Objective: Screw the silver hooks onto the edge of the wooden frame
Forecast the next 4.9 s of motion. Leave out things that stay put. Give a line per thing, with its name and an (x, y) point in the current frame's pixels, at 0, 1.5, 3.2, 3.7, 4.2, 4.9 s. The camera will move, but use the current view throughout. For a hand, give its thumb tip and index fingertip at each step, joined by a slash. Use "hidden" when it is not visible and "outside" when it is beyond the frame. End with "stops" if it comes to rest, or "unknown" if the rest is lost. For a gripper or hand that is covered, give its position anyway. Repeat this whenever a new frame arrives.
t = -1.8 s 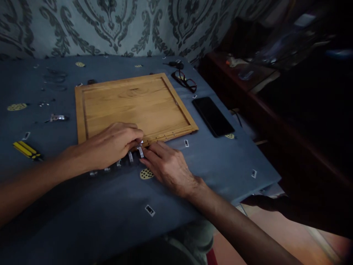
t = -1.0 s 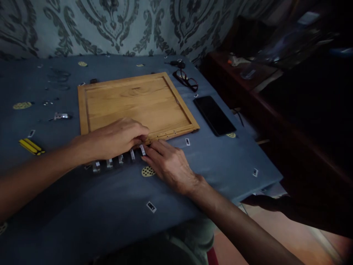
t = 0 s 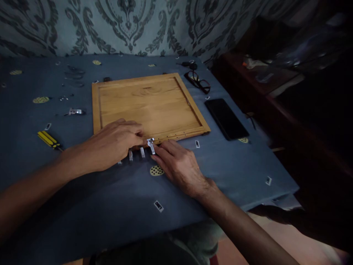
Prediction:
yellow and black screwdriver: (55, 144) (55, 144) (43, 150) (23, 162) (59, 152) (153, 125)
left hand: (139, 140)/(143, 150) (138, 143)/(135, 152) (54, 132)/(37, 134) (59, 137)/(41, 143) unknown
right hand: (151, 155)/(150, 150) (149, 155)/(148, 149) (151, 155)/(154, 156) stops

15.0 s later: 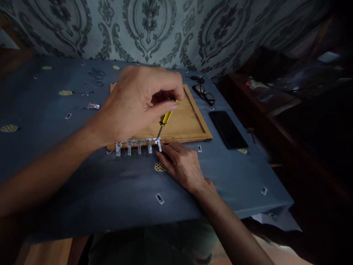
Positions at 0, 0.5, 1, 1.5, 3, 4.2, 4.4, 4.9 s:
left hand: (179, 104)/(182, 105) (181, 106)/(181, 106) (181, 105)/(182, 105) (179, 106)/(182, 105) (177, 103)/(182, 103) (177, 102)/(178, 102) (180, 101)/(176, 106) (176, 103)/(175, 103)

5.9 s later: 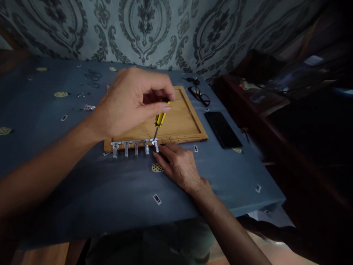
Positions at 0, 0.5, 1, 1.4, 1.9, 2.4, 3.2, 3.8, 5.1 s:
yellow and black screwdriver: (160, 120) (160, 121) (161, 123) (161, 123) (160, 122) (162, 125) (160, 128) (162, 125) (170, 116)
left hand: (173, 108)/(176, 105) (172, 109)/(174, 107) (173, 110)/(177, 111) (176, 111)/(179, 113) (177, 110)/(176, 110) (183, 99)/(190, 108) (203, 85)/(195, 112) (206, 96)/(200, 115) (184, 115)/(178, 110)

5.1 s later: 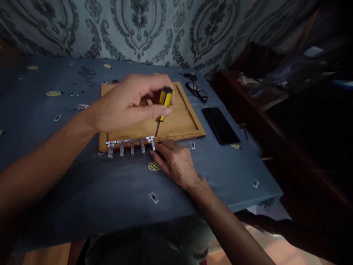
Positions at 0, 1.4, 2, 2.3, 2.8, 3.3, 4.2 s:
yellow and black screwdriver: (162, 113) (154, 117) (154, 118) (153, 115) (154, 123) (156, 122) (152, 119)
left hand: (176, 111)/(170, 106) (166, 117)/(156, 112) (164, 119)/(161, 109) (167, 110)/(168, 107) (177, 67)/(157, 104) (208, 66)/(161, 105) (187, 87)/(158, 108)

